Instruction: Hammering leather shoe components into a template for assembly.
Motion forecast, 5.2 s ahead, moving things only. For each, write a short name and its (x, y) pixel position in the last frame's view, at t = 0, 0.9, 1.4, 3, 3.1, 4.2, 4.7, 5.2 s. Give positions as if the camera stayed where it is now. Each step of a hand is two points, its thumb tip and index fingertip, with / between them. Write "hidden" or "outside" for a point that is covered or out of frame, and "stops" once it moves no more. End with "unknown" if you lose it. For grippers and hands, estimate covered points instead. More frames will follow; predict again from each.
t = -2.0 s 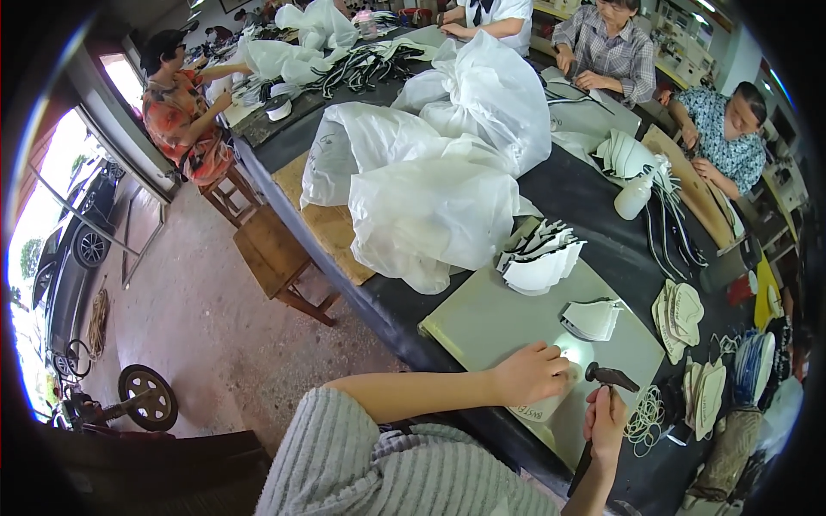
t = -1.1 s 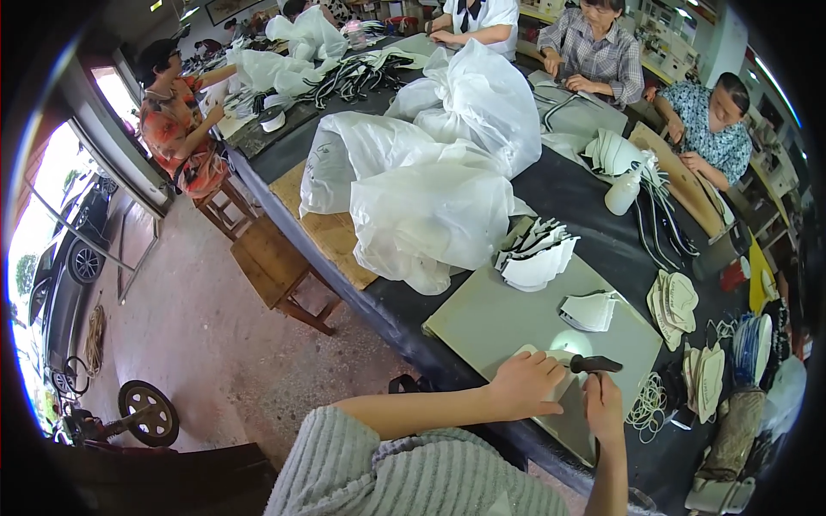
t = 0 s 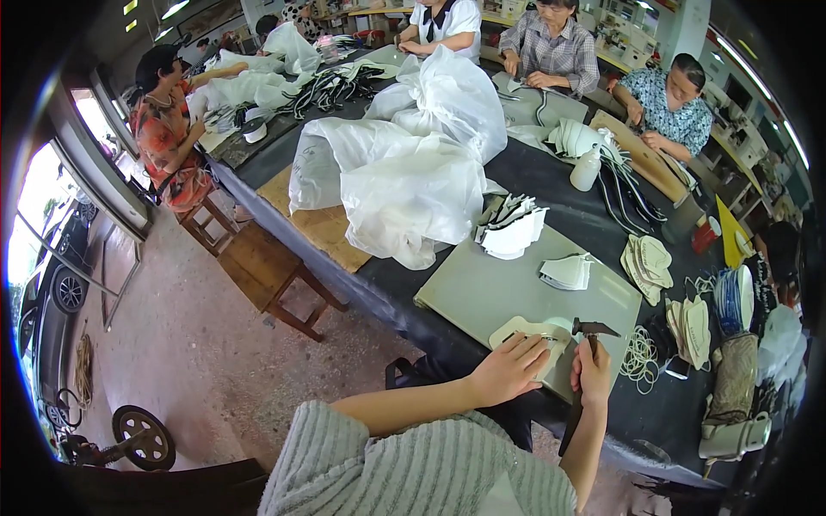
wooden-handled cobbler's hammer: (587, 361) (584, 355) (602, 357) (597, 347) (596, 346) (585, 320) (604, 362) (588, 381)
cream template marked BNSTEVEZ: (529, 346) (545, 359) (564, 357) (545, 337) stops
white leather piece with black edge: (538, 352) (554, 363) (575, 362) hidden hidden hidden (512, 236) (512, 236)
white leather piece with black edge: (568, 272) (568, 272) (568, 272) (572, 272) (572, 272) (586, 272) (565, 305) (555, 338)
left hand: (536, 385)/(547, 352) (536, 345)/(536, 327) (560, 364)/(570, 339) (549, 279)/(558, 267) (550, 278)/(560, 267) (575, 243)/(579, 235) (557, 300)/(551, 298) (539, 340)/(541, 321)
right hand: (584, 339)/(577, 354) (596, 324)/(575, 327) (621, 344)/(606, 334) (600, 315)/(594, 322) (599, 312)/(592, 319) (609, 265)/(591, 277) (596, 331)/(597, 337) (581, 358)/(581, 365)

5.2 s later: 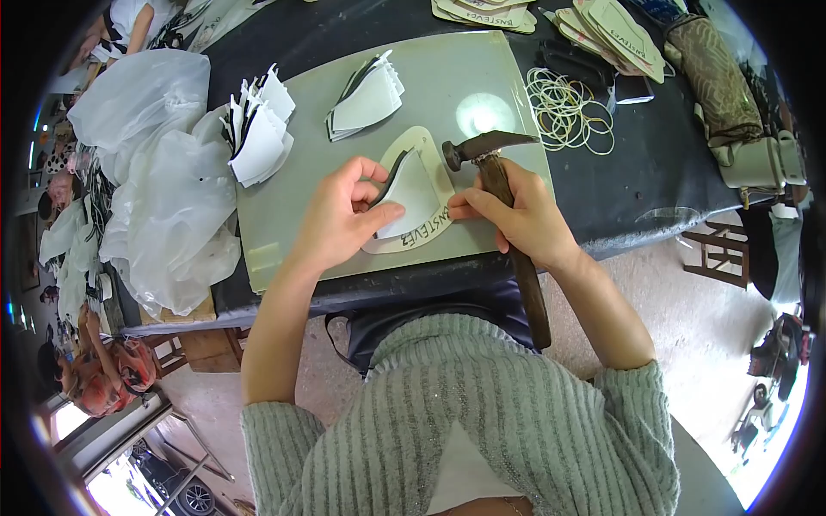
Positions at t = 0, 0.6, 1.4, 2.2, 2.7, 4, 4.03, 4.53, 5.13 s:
wooden-handled cobbler's hammer: (505, 210) (503, 211) (497, 203) (471, 198) (510, 177) (478, 173) (478, 173) (474, 150) (466, 166)
cream template marked BNSTEVEZ: (412, 196) (411, 196) (410, 196) (407, 197) (414, 203) (431, 203) stops
white leather piece with black edge: (409, 196) (409, 196) (410, 196) (400, 202) (413, 202) (429, 201) stops
left hand: (399, 210)/(384, 184) (399, 207)/(384, 179) (396, 208)/(382, 182) (382, 219)/(367, 192) (431, 283)/(418, 217) (421, 194)/(420, 178) (420, 193)/(420, 178) (434, 211)/(430, 187) (421, 205)/(418, 183)
right hand: (468, 190)/(479, 195) (465, 192)/(476, 196) (458, 185)/(467, 189) (437, 185)/(446, 189) (473, 136)/(473, 161) (477, 188)/(502, 175) (476, 189)/(502, 175) (464, 172)/(491, 157) (466, 177)/(491, 162)

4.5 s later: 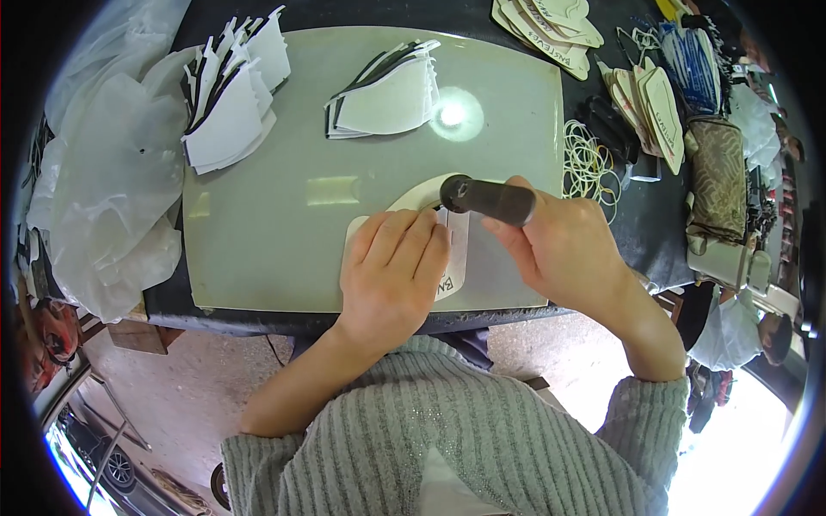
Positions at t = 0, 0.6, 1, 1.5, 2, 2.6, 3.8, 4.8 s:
wooden-handled cobbler's hammer: (503, 204) (482, 213) (480, 207) (481, 210) (467, 217) (490, 205) (494, 222) (468, 237)
white leather piece with black edge: (436, 245) (436, 246) (436, 246) (427, 248) (434, 248) (435, 245) (431, 251) (426, 260)
left hand: (434, 254)/(438, 228) (420, 243)/(427, 220) (418, 256)/(423, 220) (400, 243)/(405, 219) (412, 263)/(414, 230) (415, 258)/(417, 230) (403, 263)/(413, 245) (397, 264)/(398, 234)
right hand: (485, 226)/(518, 218) (480, 227)/(511, 217) (483, 225)/(510, 211) (477, 227)/(507, 218) (471, 240)/(504, 232) (473, 230)/(505, 221) (484, 242)/(507, 232) (462, 257)/(491, 248)

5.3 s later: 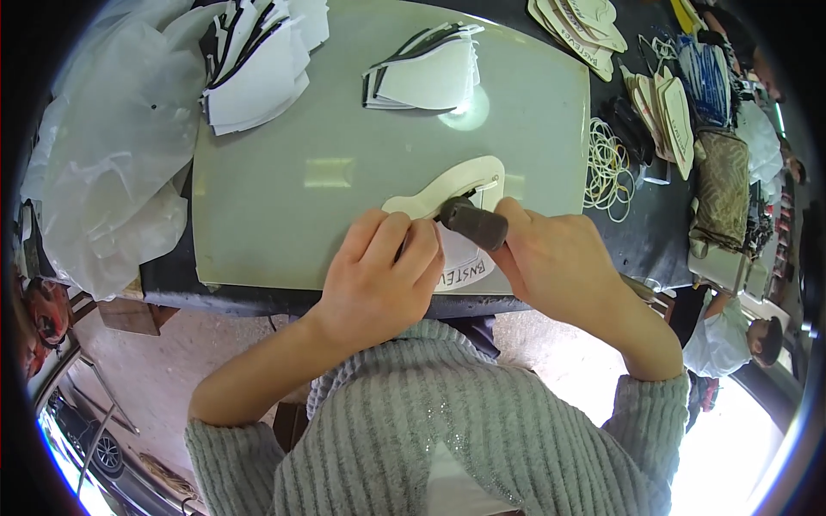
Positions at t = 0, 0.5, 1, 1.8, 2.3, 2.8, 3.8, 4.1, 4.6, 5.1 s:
wooden-handled cobbler's hammer: (483, 227) (509, 226) (475, 240) (439, 245) (436, 241) (542, 183) (501, 200) (530, 191) (577, 244) (574, 243)
left hand: (419, 263)/(424, 235) (407, 261)/(418, 235) (397, 263)/(399, 242) (400, 251)/(387, 234) (397, 252)/(382, 233) (384, 260)/(396, 231) (405, 259)/(417, 239) (378, 263)/(384, 248) (429, 209)/(429, 190) (436, 199)/(435, 189)
right hand: (484, 241)/(513, 230) (485, 239)/(515, 222) (474, 249)/(505, 228) (447, 252)/(476, 238) (438, 250)/(474, 237) (515, 208)/(536, 198) (501, 220)/(529, 214) (517, 212)/(535, 210) (577, 222)/(554, 242) (570, 221)/(552, 244)

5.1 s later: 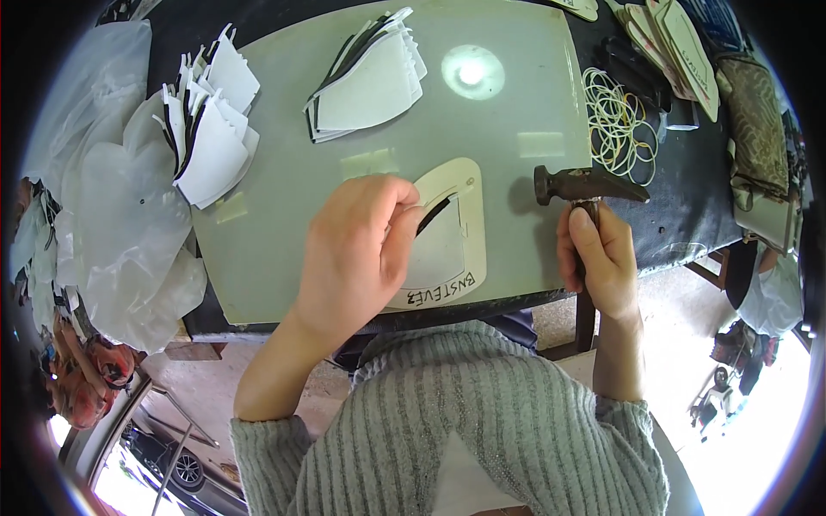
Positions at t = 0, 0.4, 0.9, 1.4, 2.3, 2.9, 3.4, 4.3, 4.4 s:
wooden-handled cobbler's hammer: (586, 230) (577, 231) (552, 223) (603, 267) (520, 233) (493, 230) (493, 233) (502, 236) (503, 236)
cream template marked BNSTEVEZ: (434, 239) (434, 239) (469, 262) (517, 307) (430, 237) (421, 251) (412, 253) (420, 260) (421, 260)
white leather piece with black edge: (434, 248) (434, 248) (473, 275) (522, 322) (429, 246) (426, 264) (412, 260) (424, 272) (424, 272)
left hand: (414, 214)/(406, 207) (410, 253)/(392, 199) (464, 267)/(425, 184) (528, 285)/(504, 204) (437, 257)/(392, 252) (413, 222)/(408, 217) (407, 225)/(392, 216) (437, 241)/(402, 239) (435, 242)/(402, 241)
right hand: (576, 206)/(562, 233) (561, 201)/(548, 221) (505, 216)/(497, 191) (580, 254)/(564, 212) (469, 199)/(481, 187) (451, 216)/(469, 205) (452, 217)/(468, 210) (456, 222)/(469, 219) (456, 221)/(468, 217)

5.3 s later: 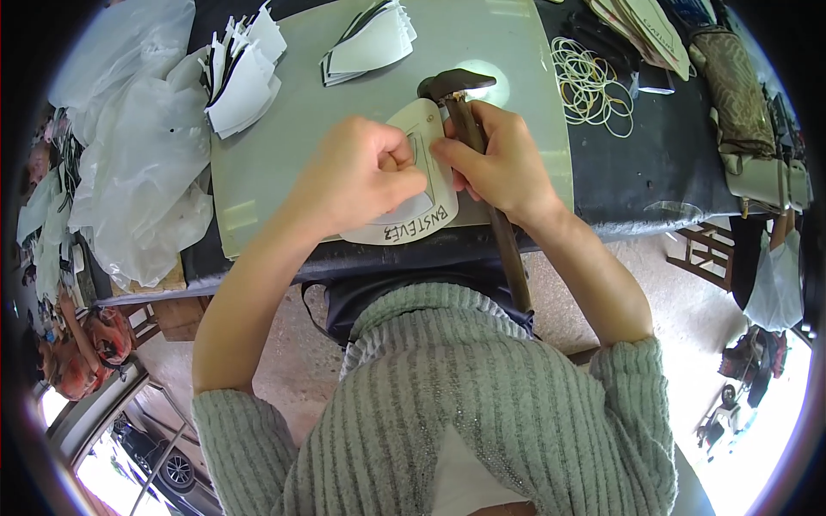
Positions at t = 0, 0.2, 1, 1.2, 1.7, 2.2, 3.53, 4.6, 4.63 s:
wooden-handled cobbler's hammer: (479, 165) (476, 165) (520, 142) (491, 177) (486, 187) (495, 163) (504, 155) (474, 166) (481, 168)
cream template marked BNSTEVEZ: (404, 181) (402, 182) (418, 184) (421, 182) (423, 183) stops
white leather piece with black edge: (407, 193) (405, 195) (426, 185) (427, 191) stops
left hand: (414, 184)/(400, 188) (417, 183)/(404, 185) (415, 220)/(432, 189) (418, 194)/(418, 171) (420, 156)/(409, 158) (407, 195)/(407, 170) (419, 203)/(425, 169) (413, 208)/(416, 176) (412, 208)/(416, 176)
right hand: (437, 146)/(453, 148) (435, 148)/(452, 151) (488, 165)/(507, 156) (486, 196)/(508, 185) (486, 204)/(509, 190) (486, 186)/(507, 173) (491, 177)/(517, 164) (484, 185)/(504, 173) (486, 188)/(504, 176)

